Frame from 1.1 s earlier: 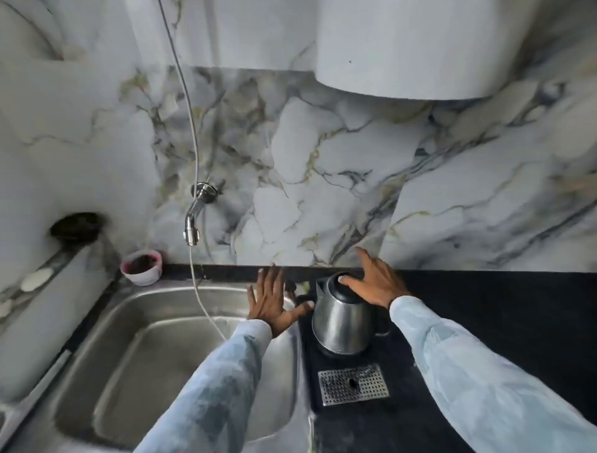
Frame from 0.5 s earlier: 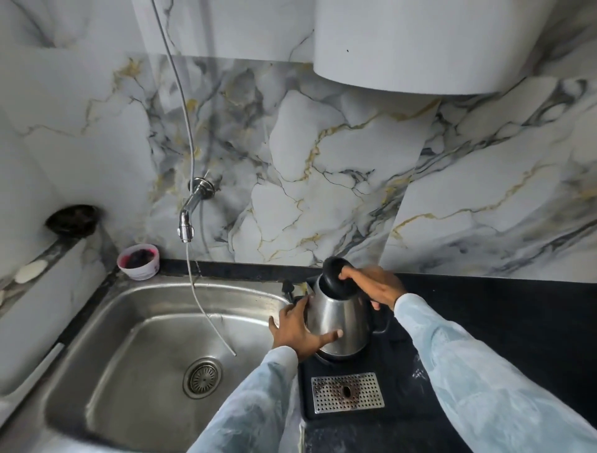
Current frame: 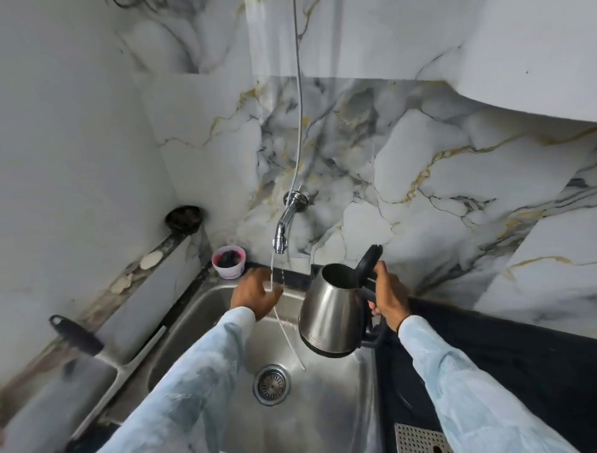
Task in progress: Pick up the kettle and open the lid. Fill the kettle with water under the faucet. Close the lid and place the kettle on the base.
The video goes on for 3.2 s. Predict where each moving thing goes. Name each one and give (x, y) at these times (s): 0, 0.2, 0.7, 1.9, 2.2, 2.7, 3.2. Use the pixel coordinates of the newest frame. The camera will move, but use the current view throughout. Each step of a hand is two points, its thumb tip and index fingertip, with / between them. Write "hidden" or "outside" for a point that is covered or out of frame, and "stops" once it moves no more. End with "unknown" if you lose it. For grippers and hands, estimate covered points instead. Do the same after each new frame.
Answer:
stainless steel kettle with black lid and handle: (333, 314) (302, 308) (283, 293) (279, 295) (279, 296) (298, 317) (413, 355)
left hand: (280, 290)/(271, 278) (282, 247)/(265, 249) (285, 244)/(275, 253) (288, 242)/(276, 244) (264, 231)/(270, 253) (284, 280)/(283, 281) (392, 319)/(389, 312)
right hand: (377, 259)/(359, 280) (335, 262)/(326, 288) (314, 254)/(310, 277) (307, 252)/(304, 276) (302, 249)/(298, 276) (299, 311)/(313, 290) (420, 360)/(432, 322)

